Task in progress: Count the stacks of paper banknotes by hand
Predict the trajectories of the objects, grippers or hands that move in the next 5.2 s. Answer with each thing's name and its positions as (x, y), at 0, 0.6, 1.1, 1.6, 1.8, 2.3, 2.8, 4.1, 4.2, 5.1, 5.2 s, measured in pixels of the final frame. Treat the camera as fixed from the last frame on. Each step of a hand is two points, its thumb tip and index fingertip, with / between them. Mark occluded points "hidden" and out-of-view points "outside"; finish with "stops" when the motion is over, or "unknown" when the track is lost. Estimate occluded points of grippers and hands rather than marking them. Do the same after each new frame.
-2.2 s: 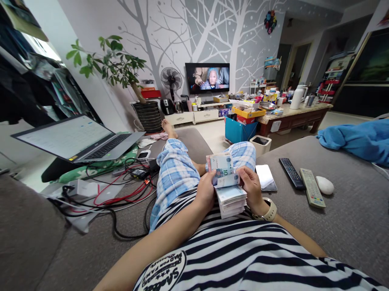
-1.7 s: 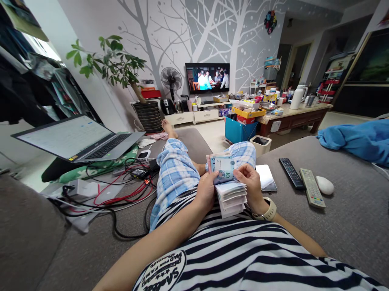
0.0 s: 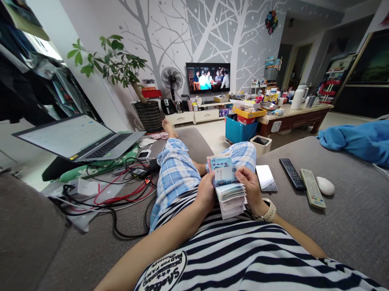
right hand: (236, 172)/(237, 179) (239, 171)/(237, 183) (236, 169)/(240, 179) (236, 170)/(240, 180) (236, 170)/(237, 178) (235, 171)/(236, 177) (235, 171)/(235, 177) (244, 169)/(237, 179) (241, 169)/(239, 178) (236, 170)/(238, 178) (235, 171)/(238, 179)

